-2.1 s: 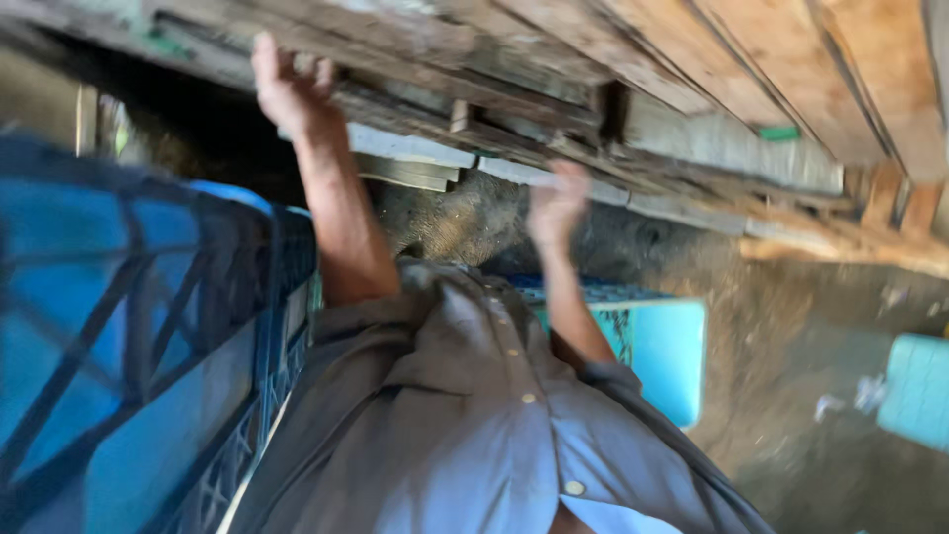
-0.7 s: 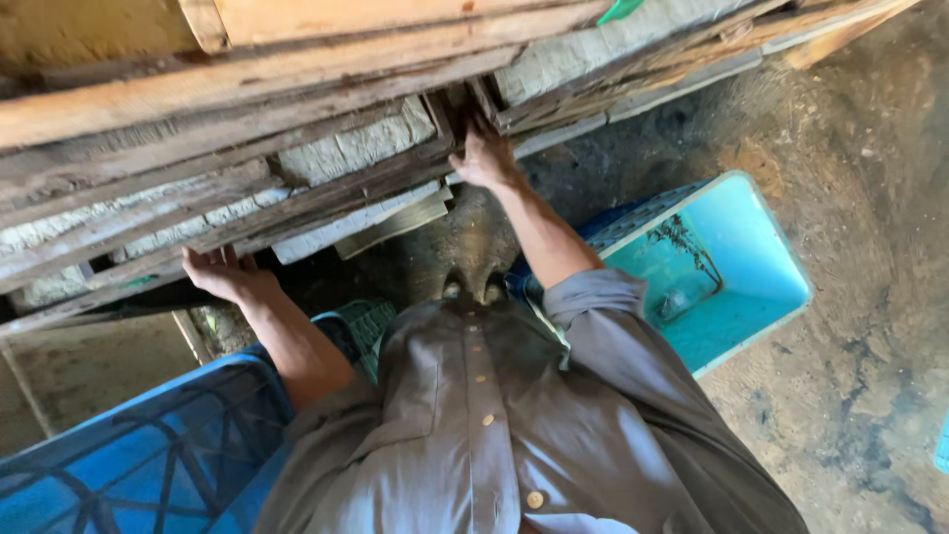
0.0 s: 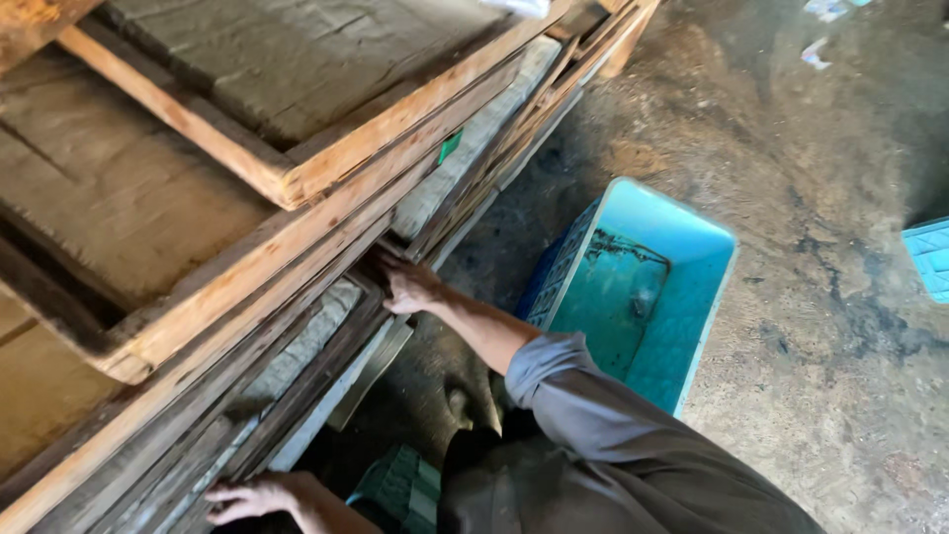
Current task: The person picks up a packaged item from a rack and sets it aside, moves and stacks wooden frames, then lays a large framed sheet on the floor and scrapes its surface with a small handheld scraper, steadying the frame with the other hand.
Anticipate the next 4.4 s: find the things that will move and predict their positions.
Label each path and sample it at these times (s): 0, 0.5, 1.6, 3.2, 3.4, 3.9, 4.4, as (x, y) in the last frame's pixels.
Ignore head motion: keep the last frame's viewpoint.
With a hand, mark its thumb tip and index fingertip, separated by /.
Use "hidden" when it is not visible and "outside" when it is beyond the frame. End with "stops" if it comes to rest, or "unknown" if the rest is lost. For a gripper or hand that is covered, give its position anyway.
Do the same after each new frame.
red and white plastic bag pack: (516, 6) (516, 6) hidden (484, 3) (453, 15) outside outside
left hand: (198, 496)/(188, 512) (247, 459)/(222, 488) (703, 339)/(698, 338) (396, 41)/(402, 55) (375, 49)/(382, 66) unknown
right hand: (383, 300)/(379, 263) (502, 364)/(501, 333) (772, 417)/(774, 421) (671, 109)/(678, 109) (635, 95)/(630, 102) (629, 65)/(620, 75) (670, 36)/(662, 45)

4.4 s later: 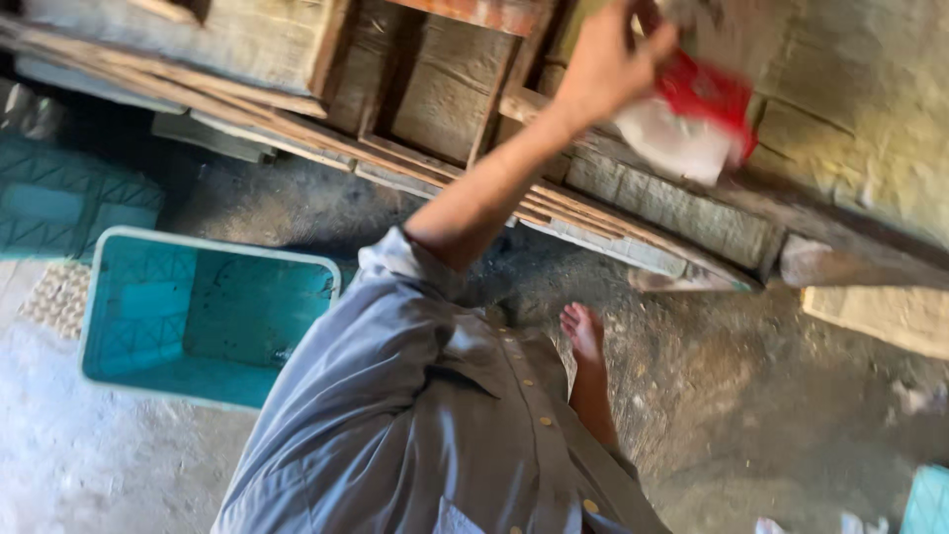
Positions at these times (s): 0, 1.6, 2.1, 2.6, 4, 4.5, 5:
red and white plastic bag pack: (694, 92) outside outside outside outside outside outside
right hand: (575, 291)/(569, 288) outside (187, 10)/outside (530, 234)/(531, 234) (225, 23)/(260, 15) (605, 133)/(675, 75) (715, 43)/outside

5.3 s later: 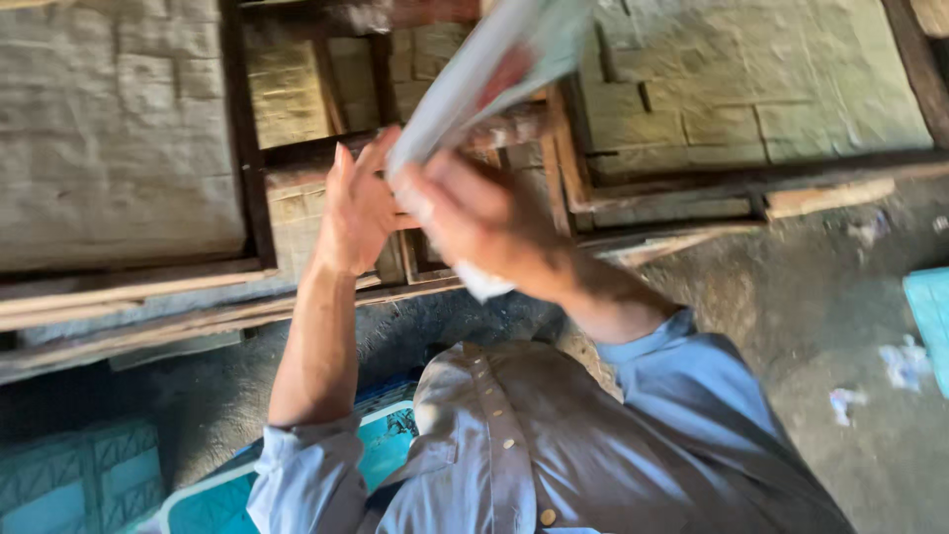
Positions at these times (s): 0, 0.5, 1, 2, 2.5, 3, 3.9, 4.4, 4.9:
red and white plastic bag pack: (486, 96) outside hidden hidden hidden hidden hidden hidden hidden
wooden frame with yellowish sheet: (741, 67) (741, 67) (741, 67) (646, 197) (513, 297) outside outside (297, 533) (297, 533)
left hand: (335, 153)/(400, 129) outside (404, 158)/(382, 129) (521, 324)/(469, 304) (461, 479)/(438, 473) outside outside outside outside
right hand: (441, 210)/(419, 183) (332, 317)/(290, 278) outside unknown

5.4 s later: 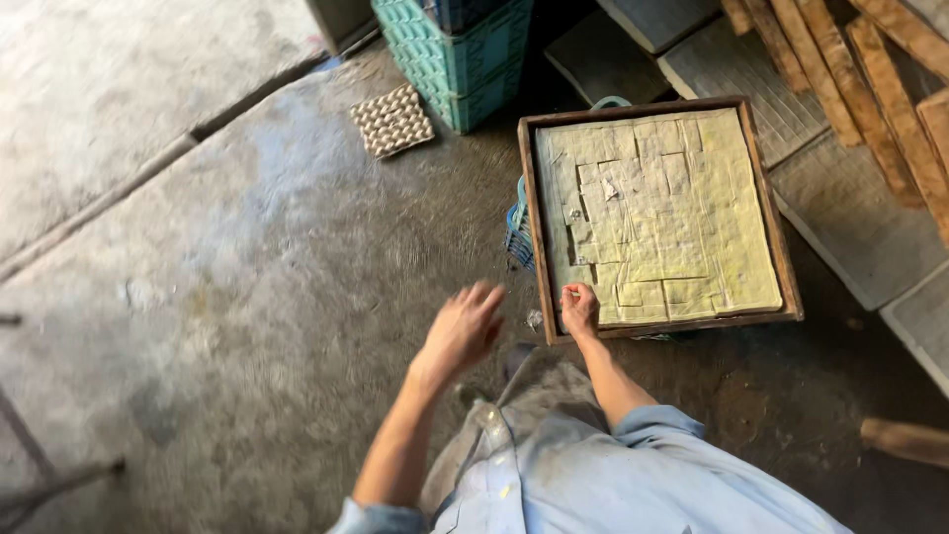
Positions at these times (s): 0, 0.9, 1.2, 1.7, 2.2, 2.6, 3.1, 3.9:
scraper knife with gray handle: hidden outside outside outside outside (525, 60) (522, 157) (566, 254)
left hand: (499, 325)/(504, 294) (378, 28)/outside outside outside outside outside (538, 160)/(536, 154) (570, 248)/(576, 248)
right hand: (562, 271)/(563, 273) (539, 21)/(545, 18) outside outside outside (518, 75)/(529, 74) (522, 210)/(538, 207) (567, 261)/(569, 259)

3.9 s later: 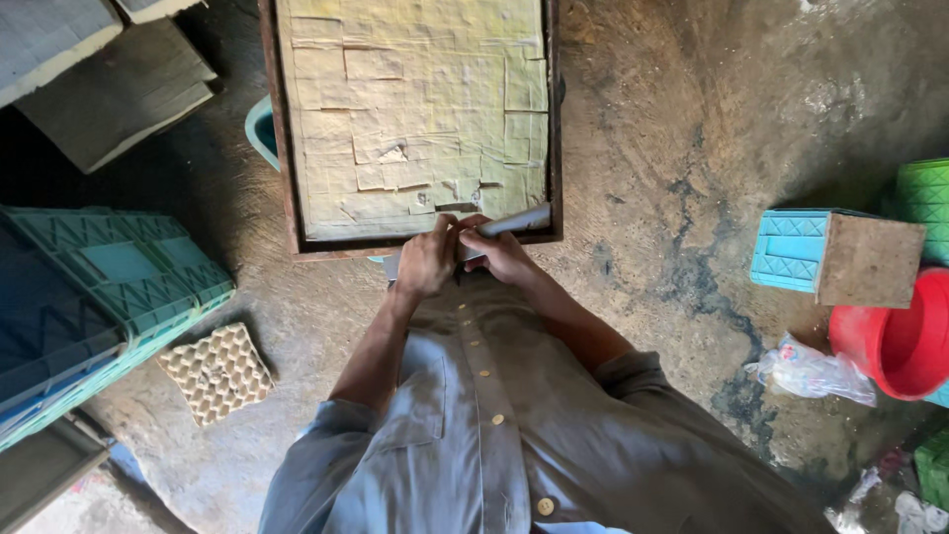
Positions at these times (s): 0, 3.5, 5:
scraper knife with gray handle: (467, 240) outside outside
left hand: (453, 232)/(451, 222) (458, 236)/(405, 239) (461, 233)/(404, 236)
right hand: (465, 234)/(458, 228) outside outside

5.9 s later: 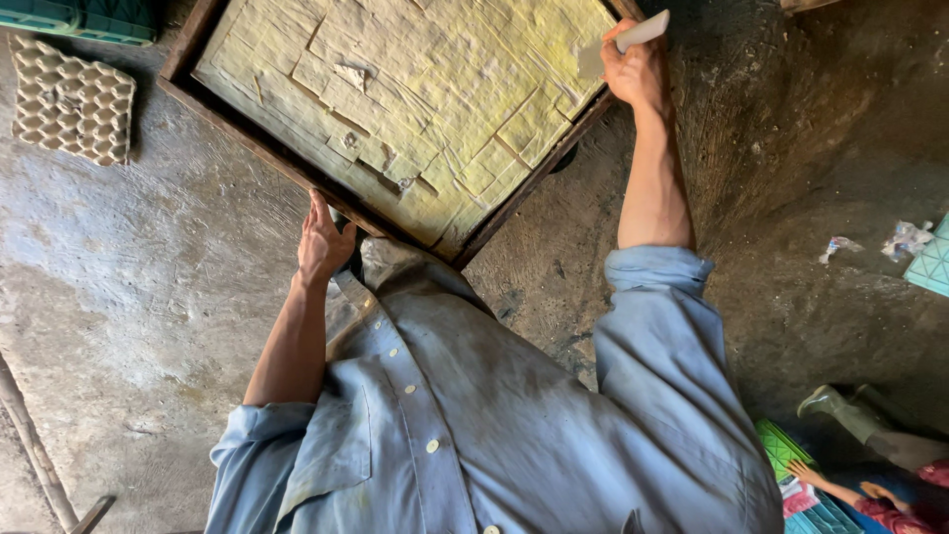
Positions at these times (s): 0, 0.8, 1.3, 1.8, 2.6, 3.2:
scraper knife with gray handle: (620, 44) (612, 66) (597, 19) outside (594, 42) (589, 99)
right hand: (594, 27)/(599, 19) (593, 67)/(600, 67) unknown

